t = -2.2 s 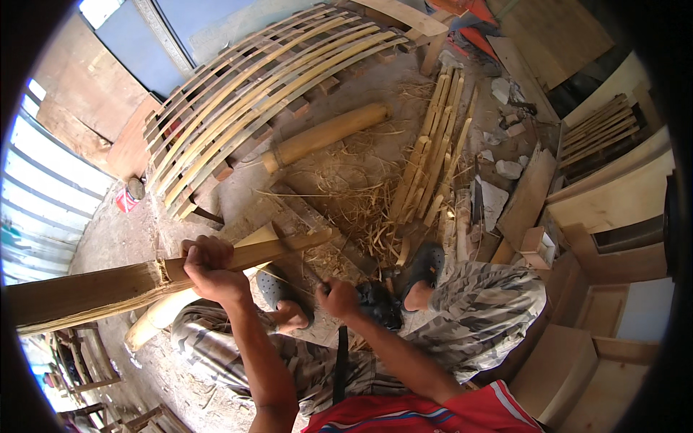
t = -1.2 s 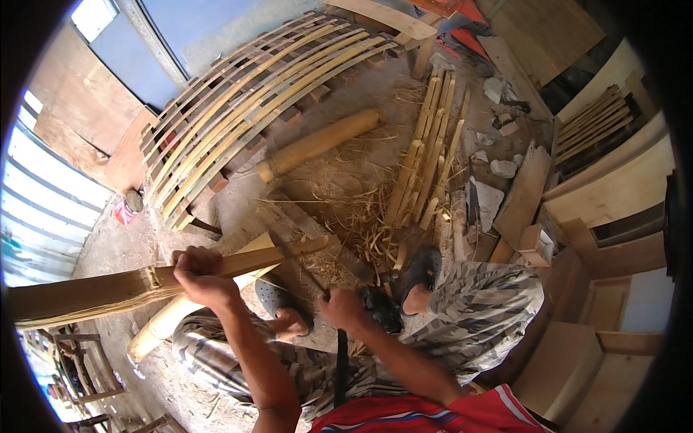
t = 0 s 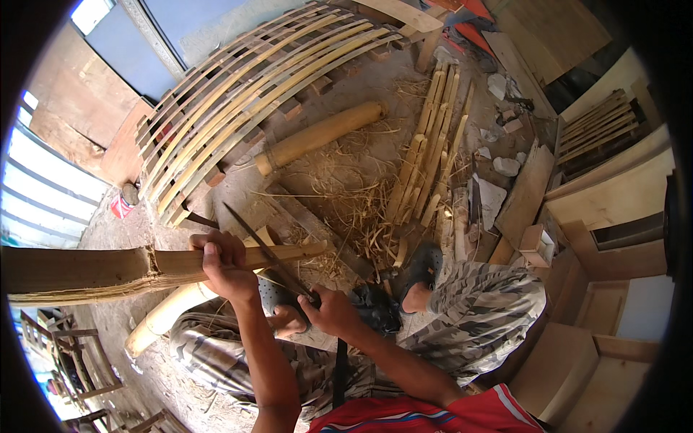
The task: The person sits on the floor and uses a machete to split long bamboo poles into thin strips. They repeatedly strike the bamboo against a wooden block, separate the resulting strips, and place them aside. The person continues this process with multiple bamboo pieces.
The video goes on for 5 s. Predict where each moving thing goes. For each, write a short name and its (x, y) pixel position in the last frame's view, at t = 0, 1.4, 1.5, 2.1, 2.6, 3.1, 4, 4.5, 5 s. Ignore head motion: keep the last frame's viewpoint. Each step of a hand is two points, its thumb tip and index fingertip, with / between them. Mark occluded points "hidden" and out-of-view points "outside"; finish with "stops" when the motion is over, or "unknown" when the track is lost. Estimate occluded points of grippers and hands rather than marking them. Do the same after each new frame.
long split bamboo strip: (173, 267) (180, 268) (177, 270) (157, 265) (163, 273) (175, 268) (181, 261) stops
machete: (271, 255) (323, 260) (319, 258) (272, 259) (266, 260) (300, 258) (313, 258) (329, 251) (332, 251)
left hand: (208, 245)/(214, 248) (220, 245)/(224, 252) (218, 245)/(223, 251) (182, 247)/(191, 251) (196, 250)/(202, 256) (213, 244)/(217, 250) (224, 238)/(225, 242) stops
right hand: (301, 299)/(312, 297) (322, 291)/(327, 291) (325, 291)/(332, 293) (307, 298)/(314, 295) (305, 301)/(314, 297) (317, 294)/(325, 291) (326, 287)/(331, 290) (335, 285)/(339, 290) (334, 286)/(340, 290)

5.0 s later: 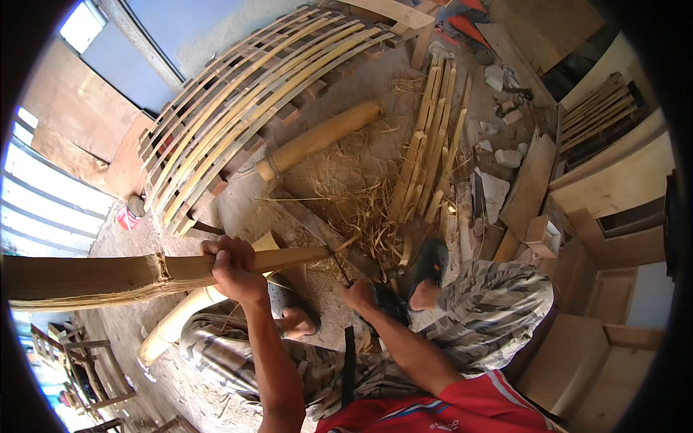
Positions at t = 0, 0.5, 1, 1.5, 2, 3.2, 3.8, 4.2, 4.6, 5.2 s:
long split bamboo strip: (182, 272) (179, 277) (176, 271) (169, 279) (173, 281) (176, 286) (187, 286) (193, 280) (182, 286) (178, 282)
machete: (332, 254) (328, 252) (324, 261) (304, 262) (287, 261) (305, 258) (304, 257) (313, 258) (308, 259) (303, 260)
left hand: (220, 250)/(221, 256) (218, 252)/(221, 258) (209, 250)/(216, 256) (201, 259)/(207, 261) (206, 254)/(212, 256) (210, 267)/(216, 270) (224, 267)/(226, 270) (227, 262)/(231, 265) (215, 267)/(217, 273) (214, 261)/(219, 265)
right hand: (337, 289)/(344, 292) (338, 286)/(346, 290) (335, 286)/(340, 287) (323, 287)/(332, 291) (330, 285)/(341, 292) (313, 284)/(324, 285) (320, 287)/(327, 287) (326, 287)/(334, 286) (324, 291)/(331, 290) (322, 293)/(331, 293)

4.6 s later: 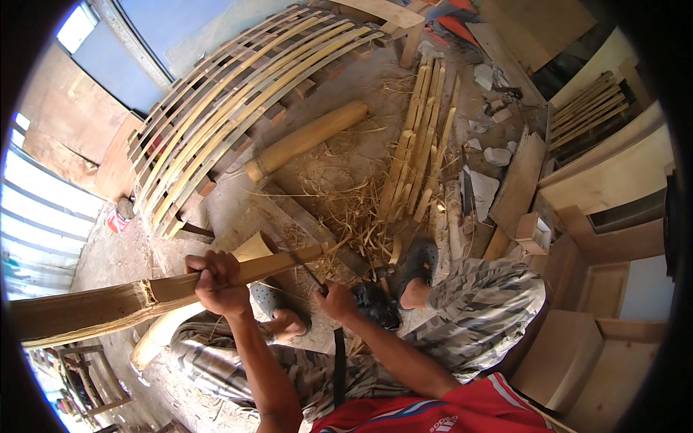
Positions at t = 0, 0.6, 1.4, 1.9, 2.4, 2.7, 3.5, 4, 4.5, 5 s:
long split bamboo strip: (171, 291) (167, 287) (170, 283) (176, 286) (174, 285) (178, 284) (158, 286) (179, 287) (175, 284) (174, 282)
machete: (298, 260) (293, 260) (296, 261) (292, 255) (303, 251) (306, 250) (283, 256) (297, 252) (319, 250) (296, 254)
left hand: (204, 271)/(206, 277) (203, 265)/(207, 269) (208, 261)/(210, 265) (213, 262)/(216, 268) (210, 261)/(214, 266) (214, 261)/(216, 266) (192, 264)/(195, 269) (215, 265)/(216, 269) (212, 260)/(217, 263) (212, 259)/(215, 261)
right hand: (314, 292)/(322, 291) (312, 294)/(321, 293) (317, 295)/(326, 296) (316, 290)/(325, 292) (320, 291)/(331, 293) (322, 288)/(332, 291) (311, 296)/(319, 296) (317, 289)/(328, 293) stops

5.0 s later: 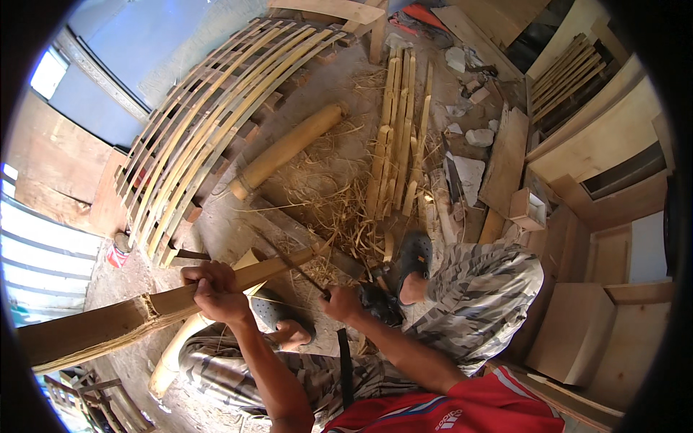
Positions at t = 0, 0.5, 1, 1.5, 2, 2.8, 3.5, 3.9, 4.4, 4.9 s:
long split bamboo strip: (170, 304) (153, 230) (157, 209) (173, 223) (163, 235) (151, 245) (164, 244) (160, 248) (157, 249) (156, 252)
machete: (291, 263) (309, 247) (302, 245) (316, 255) (309, 260) (310, 250) (315, 251) (316, 255) (283, 258) (316, 254)
left hand: (203, 279)/(206, 280) (184, 215)/(190, 217) (189, 204)/(198, 216) (195, 216)/(204, 222) (189, 219)/(195, 227) (177, 230)/(185, 239) (196, 229)/(197, 235) (193, 231)/(194, 236) (189, 233)/(189, 239) (186, 236)/(189, 242)
right hand: (319, 293)/(331, 301) (325, 287)/(329, 288) (321, 284)/(327, 285) (326, 287)/(336, 292) (324, 290)/(334, 294) (326, 290)/(336, 297) (326, 288)/(335, 298) (333, 287)/(345, 296) (316, 290)/(326, 291) (327, 286)/(336, 296)

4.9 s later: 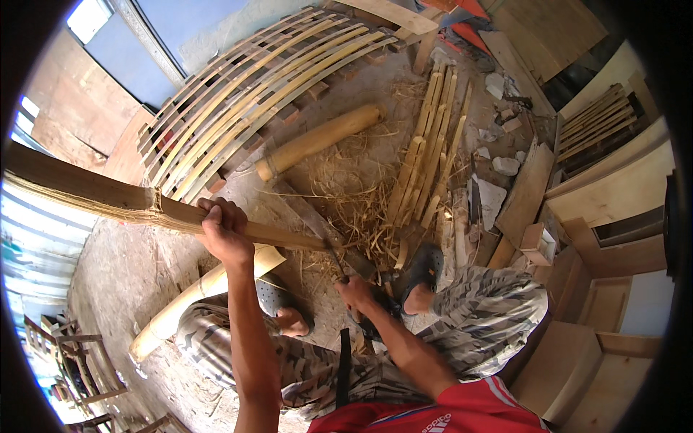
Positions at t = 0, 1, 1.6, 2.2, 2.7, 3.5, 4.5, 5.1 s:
long split bamboo strip: (178, 215) (184, 226) (200, 231) (189, 238) (178, 237) (186, 236) (190, 228) (211, 208)
machete: (330, 249) (338, 254) (328, 247) (325, 255) (321, 251) (331, 247) (330, 251) (349, 194)
left hand: (214, 205)/(214, 212) (223, 216)/(221, 222) (238, 220)/(235, 228) (227, 224)/(226, 233) (218, 225)/(218, 235) (226, 222)/(226, 229) (224, 214)/(230, 206) (241, 200)/(245, 193)
right hand: (335, 283)/(342, 294) (336, 285)/(346, 289) (334, 281)/(346, 290) (332, 285)/(344, 292) (332, 287)/(344, 291) (339, 291)/(349, 294) (339, 284)/(353, 297) (337, 249)/(345, 260)

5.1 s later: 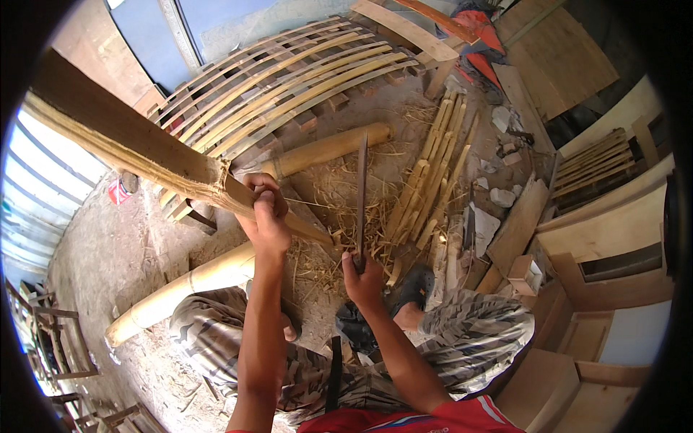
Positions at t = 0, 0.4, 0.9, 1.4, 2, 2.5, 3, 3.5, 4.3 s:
long split bamboo strip: (234, 196) (226, 187) (210, 193) (216, 199) (218, 211) (219, 205) (239, 194) (229, 199) (236, 203)
machete: (362, 206) (336, 240) (334, 215) (339, 253) (340, 243) (324, 245) (332, 252) (315, 205) (337, 253)
left hand: (267, 194)/(272, 187) (259, 187)/(266, 183) (241, 193)/(247, 189) (252, 201)/(259, 198) (255, 203)/(258, 203) (252, 199)/(256, 199) (267, 188)/(269, 188) (259, 196)/(262, 198) (267, 199)/(271, 198)
right hand: (343, 258)/(347, 270) (341, 283)/(348, 292) (334, 263)/(336, 271) (342, 291)/(352, 303) (341, 277)/(347, 282) (327, 285)/(336, 295) (340, 290)/(347, 301) (320, 266)/(328, 282) (337, 285)/(348, 303)

